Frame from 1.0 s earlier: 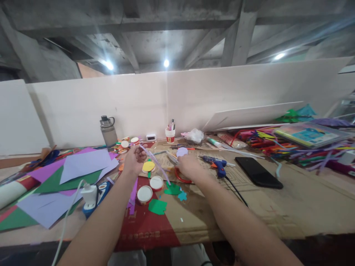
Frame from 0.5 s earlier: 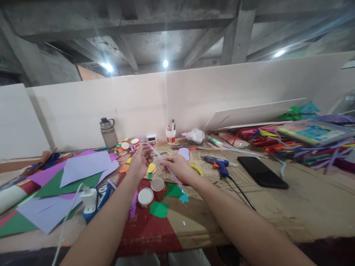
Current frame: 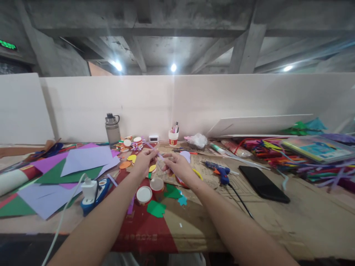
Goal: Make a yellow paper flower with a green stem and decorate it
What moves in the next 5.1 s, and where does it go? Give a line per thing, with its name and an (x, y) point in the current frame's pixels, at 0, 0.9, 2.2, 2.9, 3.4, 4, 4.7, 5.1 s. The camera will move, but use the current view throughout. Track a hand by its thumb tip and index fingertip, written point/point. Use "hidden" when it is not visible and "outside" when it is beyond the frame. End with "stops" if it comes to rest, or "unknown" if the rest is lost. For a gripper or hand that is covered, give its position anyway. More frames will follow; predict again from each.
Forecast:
light purple paper strip: (160, 157) (161, 148) (159, 158) (158, 157) (157, 155) (162, 155) (171, 154) (170, 155)
left hand: (160, 150)/(157, 154) (151, 147)/(149, 148) (159, 149)/(157, 152) (157, 148)/(158, 152) (159, 150)/(157, 154) (165, 152)/(163, 157) (173, 160)/(173, 156) (172, 163)/(173, 161)
right hand: (164, 161)/(161, 159) (172, 150)/(169, 153) (167, 163)/(158, 153) (160, 166)/(159, 167) (164, 159)/(163, 159) (166, 157)/(166, 160) (169, 155)/(170, 158) (169, 154)/(171, 149)

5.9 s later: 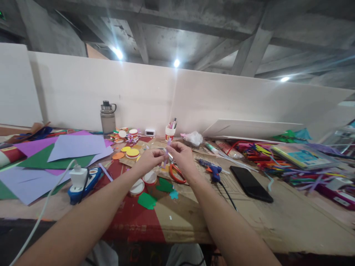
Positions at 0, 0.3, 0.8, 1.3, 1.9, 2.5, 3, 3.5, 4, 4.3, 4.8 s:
light purple paper strip: (166, 151) (167, 151) (167, 152) (167, 152) (168, 152) (168, 153) (168, 154) (169, 152) (168, 147) (165, 144) (161, 143)
left hand: (170, 156)/(166, 163) (169, 155)/(168, 160) (171, 156)/(168, 163) (171, 157)/(168, 165) (172, 158)/(167, 165) (172, 159)/(167, 165) (172, 159)/(166, 166) (170, 157)/(165, 164) (166, 151)/(162, 155) (160, 145)/(157, 148) (153, 139)/(151, 140)
right hand: (167, 146)/(167, 149) (168, 147)/(167, 150) (167, 146)/(167, 150) (169, 145)/(169, 150) (170, 144)/(170, 149) (171, 143)/(170, 147) (172, 143)/(171, 147) (174, 141)/(173, 145) (178, 139)/(178, 143) (175, 140)/(174, 143) (169, 146)/(168, 148)

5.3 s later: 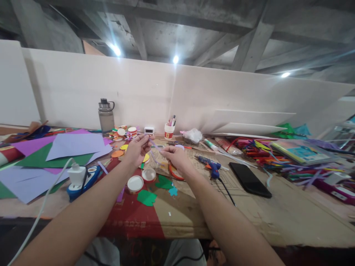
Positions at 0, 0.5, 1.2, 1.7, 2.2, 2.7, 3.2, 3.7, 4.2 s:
left hand: (149, 136)/(149, 136) (150, 138)/(149, 139) (146, 136)/(146, 138) (146, 132)/(152, 141) (152, 135)/(153, 141) (151, 136)/(150, 138) (149, 136)/(149, 138) (155, 140)/(155, 145) (154, 140)/(153, 143)
right hand: (160, 152)/(162, 155) (155, 158)/(160, 160) (156, 160)/(160, 162) (157, 156)/(161, 159) (157, 156)/(161, 159) (157, 157)/(160, 159) (154, 158)/(158, 162) (155, 153)/(156, 159) (155, 157)/(159, 161)

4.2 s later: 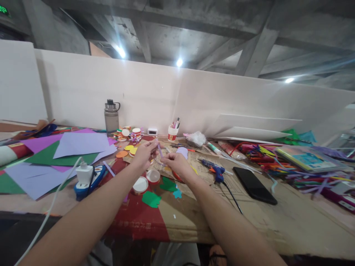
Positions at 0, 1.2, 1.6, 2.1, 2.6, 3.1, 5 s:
light purple paper strip: (160, 150) (160, 149) (159, 150) (156, 151) (159, 157) (159, 153) (149, 148)
scissors with red and yellow handles: (177, 173) (177, 173) (177, 173) (177, 173) (177, 173) (177, 173) (181, 150)
left hand: (161, 141)/(159, 145) (161, 140)/(160, 145) (159, 140)/(158, 144) (154, 138)/(153, 141) (160, 144)/(158, 146) (160, 143)/(160, 146) (153, 137)/(151, 140)
right hand: (160, 159)/(164, 163) (162, 158)/(164, 162) (161, 158)/(164, 163) (167, 155)/(164, 150) (163, 157)/(156, 151) (161, 155)/(157, 157) (174, 156)/(170, 138)

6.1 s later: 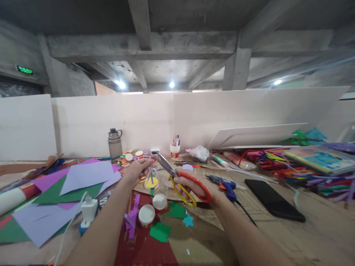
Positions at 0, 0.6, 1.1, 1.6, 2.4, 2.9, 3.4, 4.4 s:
scissors with red and yellow handles: (180, 180) (178, 182) (179, 182) (179, 183) (179, 184) (179, 185) (178, 184) (184, 186)
left hand: (154, 160)/(153, 163) (155, 160)/(154, 167) (156, 162)/(154, 169) (156, 166)/(155, 170) (157, 169)/(155, 173) (157, 169)/(155, 172) (157, 170)/(156, 172) (151, 159)/(149, 163)
right hand: (174, 179)/(177, 184) (175, 182)/(176, 186) (175, 184)/(176, 187) (175, 182)/(177, 190) (174, 183)/(180, 194) (174, 183)/(179, 192) (174, 182)/(179, 193) (181, 183)/(185, 187)

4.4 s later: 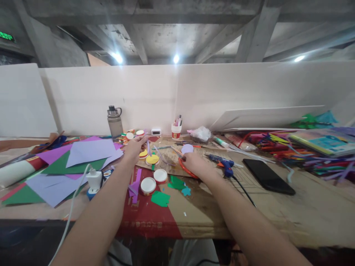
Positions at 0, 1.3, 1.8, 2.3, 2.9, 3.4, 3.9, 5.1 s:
light purple paper strip: (149, 147) (159, 176) (150, 184) (155, 141) (158, 151) (157, 147) (157, 147) (162, 148)
scissors with red and yellow handles: (184, 162) (190, 167) stops
left hand: (151, 136)/(149, 140) (162, 160)/(167, 162) (154, 172)/(162, 176) (149, 130)/(151, 133) (158, 140)/(155, 143) (158, 139)/(157, 141) (158, 139)/(156, 142) (163, 140)/(163, 142)

